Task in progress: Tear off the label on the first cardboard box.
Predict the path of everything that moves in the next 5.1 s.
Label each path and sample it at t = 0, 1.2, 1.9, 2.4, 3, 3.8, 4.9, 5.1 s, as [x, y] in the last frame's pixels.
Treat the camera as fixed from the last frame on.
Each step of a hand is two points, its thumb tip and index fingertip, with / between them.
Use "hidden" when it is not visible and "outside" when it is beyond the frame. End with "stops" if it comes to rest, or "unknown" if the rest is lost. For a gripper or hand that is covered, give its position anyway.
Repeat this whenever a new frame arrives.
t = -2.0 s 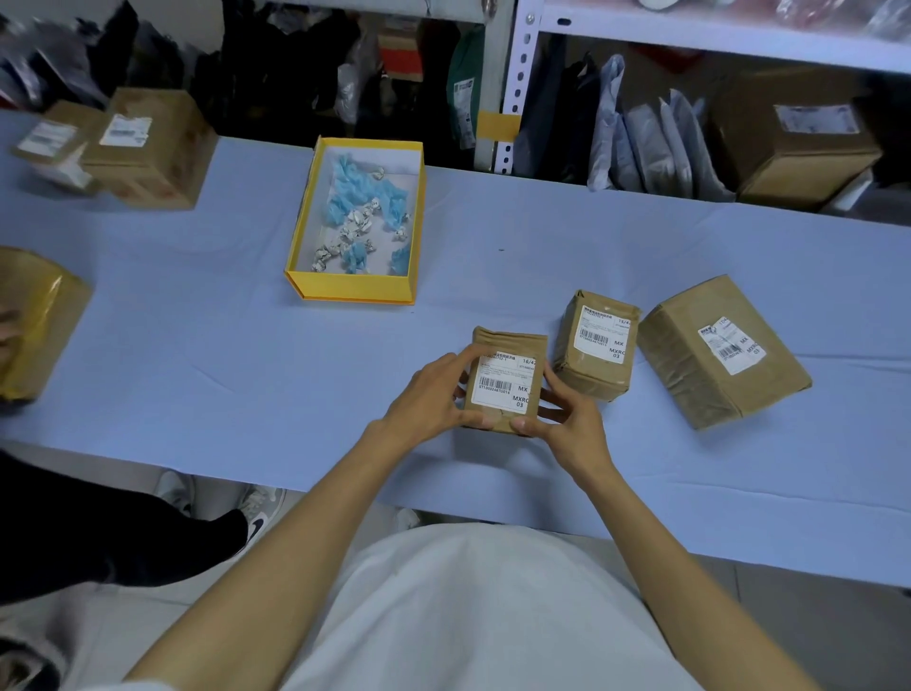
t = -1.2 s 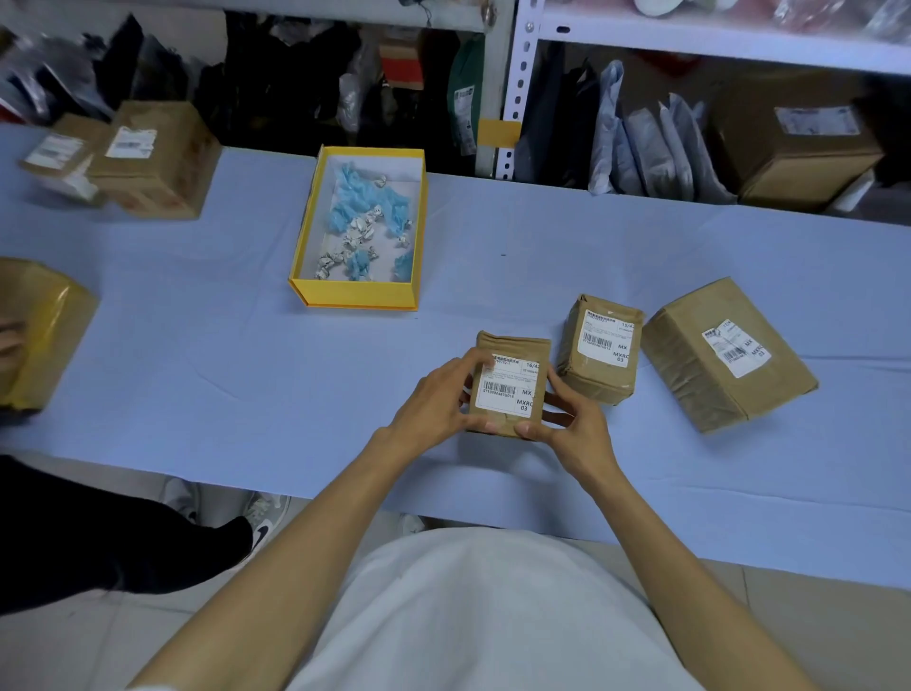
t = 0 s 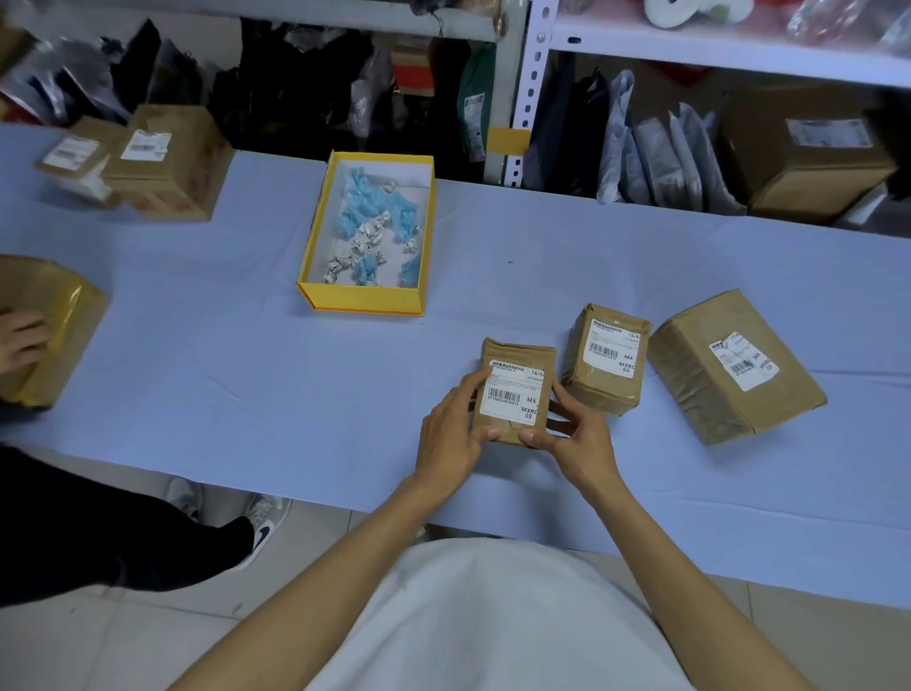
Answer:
left hand: [497, 429]/[488, 369] [495, 429]/[489, 361] [499, 424]/[487, 354] [501, 422]/[492, 358] [502, 389]/[494, 356] [498, 347]/[491, 351] [502, 363]/[500, 361] [500, 356]/[494, 359]
right hand: [525, 439]/[543, 377] [525, 437]/[543, 374] [527, 435]/[545, 374] [528, 438]/[545, 375] [527, 433]/[549, 375] [527, 431]/[542, 372] [526, 430]/[542, 371] [515, 442]/[556, 363]

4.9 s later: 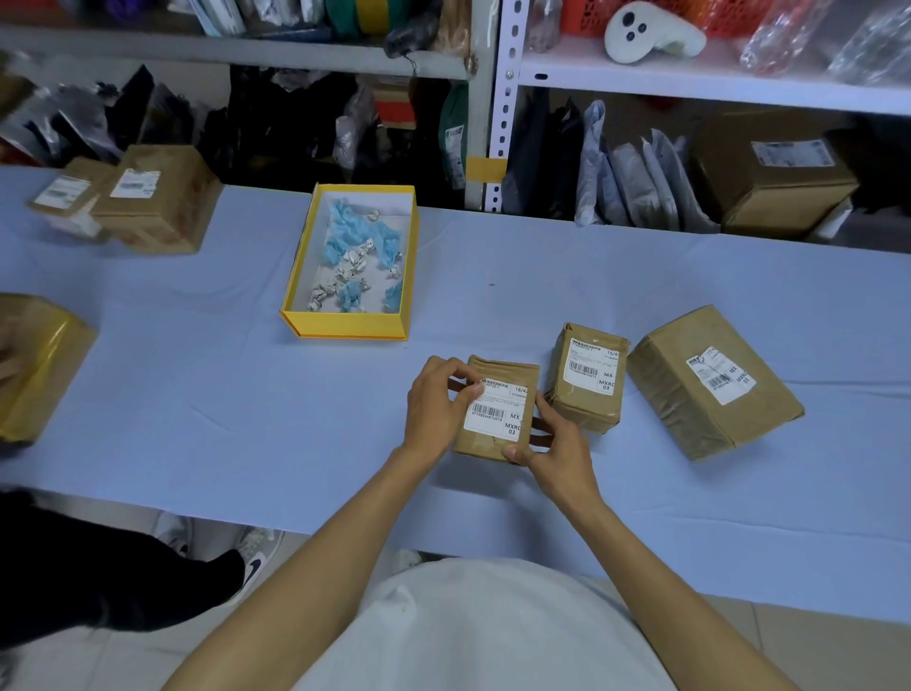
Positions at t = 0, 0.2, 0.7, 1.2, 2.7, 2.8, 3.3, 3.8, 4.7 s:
left hand: [481, 385]/[479, 382] [479, 377]/[474, 381] [480, 385]/[483, 375] [486, 387]/[478, 387] [480, 409]/[471, 375] [479, 408]/[470, 364] [487, 396]/[485, 391] [492, 394]/[488, 403] [483, 404]/[482, 392]
right hand: [507, 451]/[522, 392] [496, 463]/[535, 383] [502, 467]/[541, 382] [506, 469]/[536, 382] stops

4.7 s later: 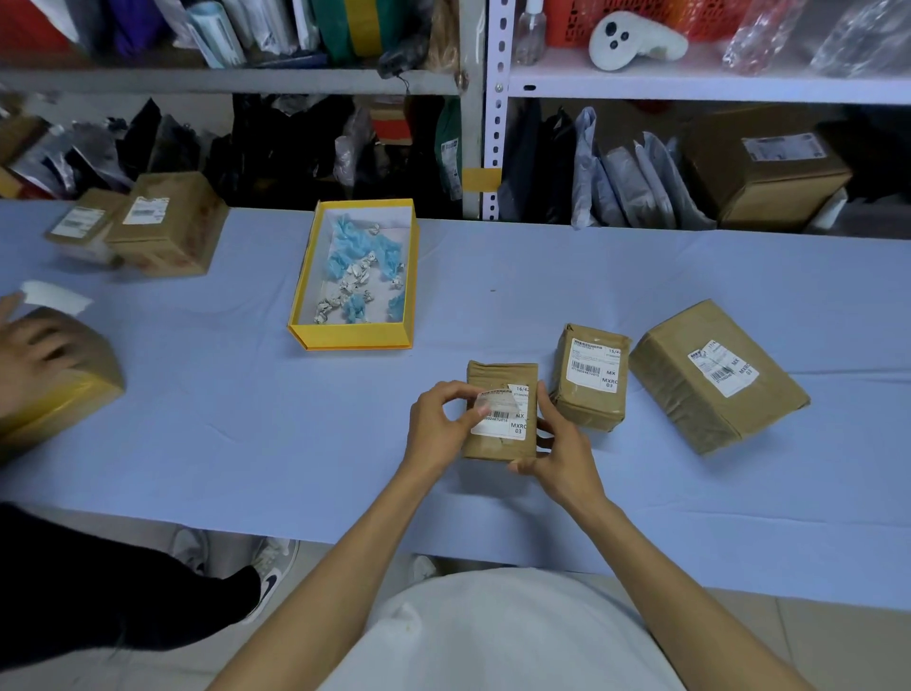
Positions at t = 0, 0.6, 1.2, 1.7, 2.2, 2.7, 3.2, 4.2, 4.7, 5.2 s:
white barcode label: [500, 413] [499, 412] [498, 414] [497, 417] [497, 414] [500, 413] [500, 412] [499, 412] [502, 402] [458, 379]
left hand: [487, 406]/[486, 394] [483, 417]/[477, 402] [487, 406]/[479, 412] [487, 412]/[485, 417] [490, 404]/[475, 408] [495, 407]/[486, 418] [493, 412]/[483, 423] [489, 408]/[479, 422] [483, 393]/[472, 406] [448, 380]/[437, 377]

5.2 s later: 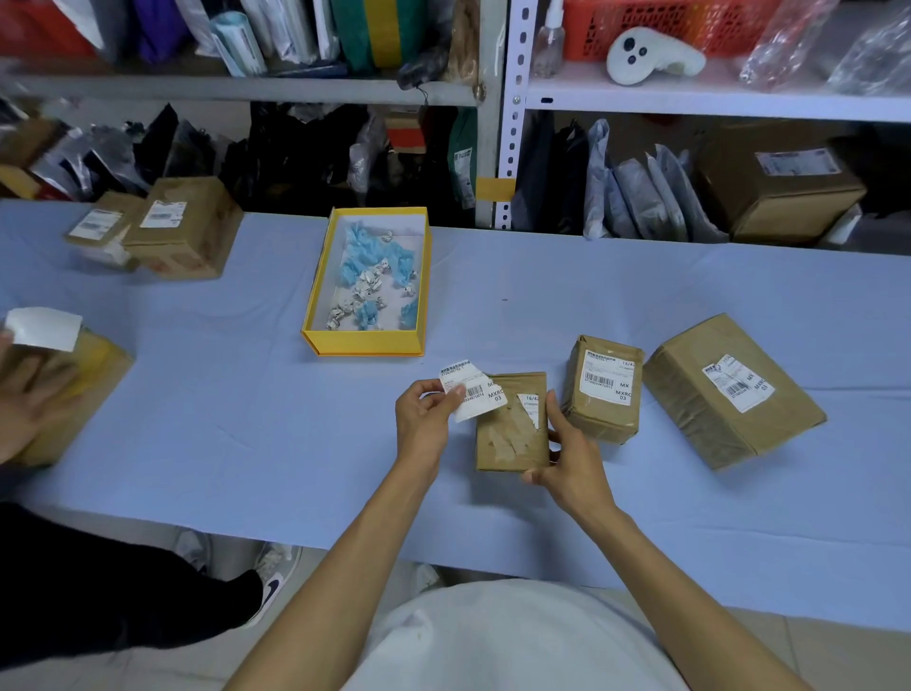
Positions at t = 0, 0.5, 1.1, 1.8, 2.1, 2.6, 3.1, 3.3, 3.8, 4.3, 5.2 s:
white barcode label: [473, 389] [453, 362] [470, 366] [481, 358] [480, 359] [481, 359] [481, 360] [477, 358] [477, 360] [482, 355] [449, 364]
left hand: [463, 390]/[451, 387] [482, 384]/[472, 356] [516, 413]/[514, 390] [526, 396]/[520, 396] [531, 398]/[525, 398] [532, 400]/[524, 396] [530, 398]/[523, 399] [526, 402]/[519, 401] [528, 404]/[522, 402] [520, 392]/[518, 392] [452, 378]/[460, 372]

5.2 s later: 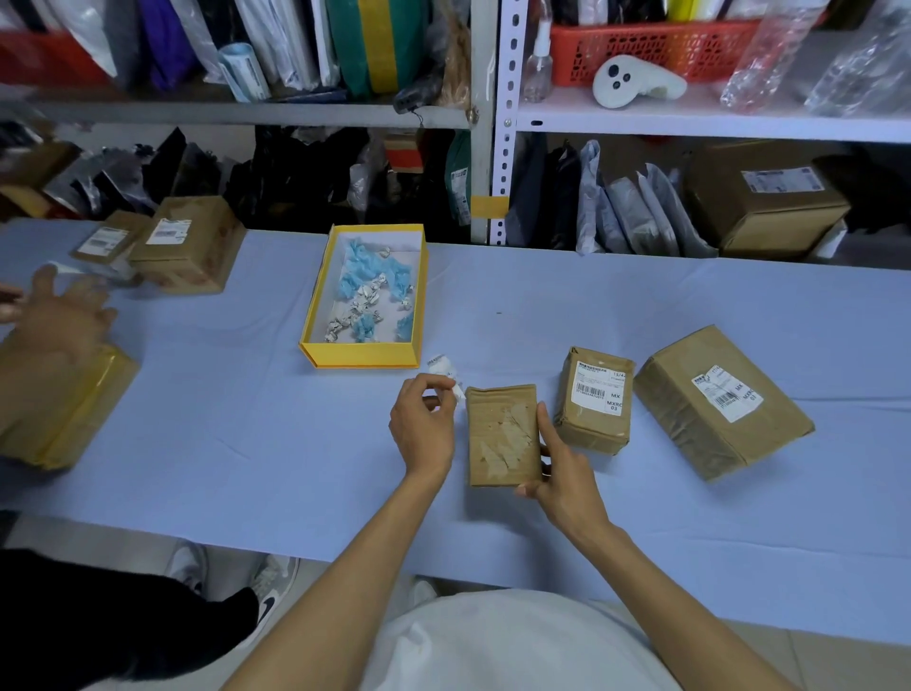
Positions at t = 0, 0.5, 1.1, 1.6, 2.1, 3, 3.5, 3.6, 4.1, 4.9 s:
small cardboard box: [504, 435] [503, 432] [500, 431] [493, 433] [504, 429] [511, 386] [499, 347] [498, 351] stops
white barcode label: [441, 375] [457, 384] [459, 377] [459, 378] [470, 377] [469, 340] [459, 317] [459, 317] [456, 322] [498, 329]
left hand: [445, 389]/[452, 382] [500, 447]/[467, 395] [477, 401]/[477, 384] [466, 402]/[476, 389] [472, 405]/[483, 377] [480, 388]/[477, 341] [475, 341]/[465, 307] [473, 344]/[463, 310] [472, 348]/[460, 318] [494, 341]/[500, 325]
right hand: [520, 488]/[542, 401] [498, 474]/[560, 374] [523, 397]/[530, 397] [500, 395]/[525, 387] [473, 421]/[531, 385] [527, 383]/[538, 363] [524, 346]/[526, 335] [522, 349]/[525, 339] [521, 351]/[520, 338] [512, 323]/[512, 319]

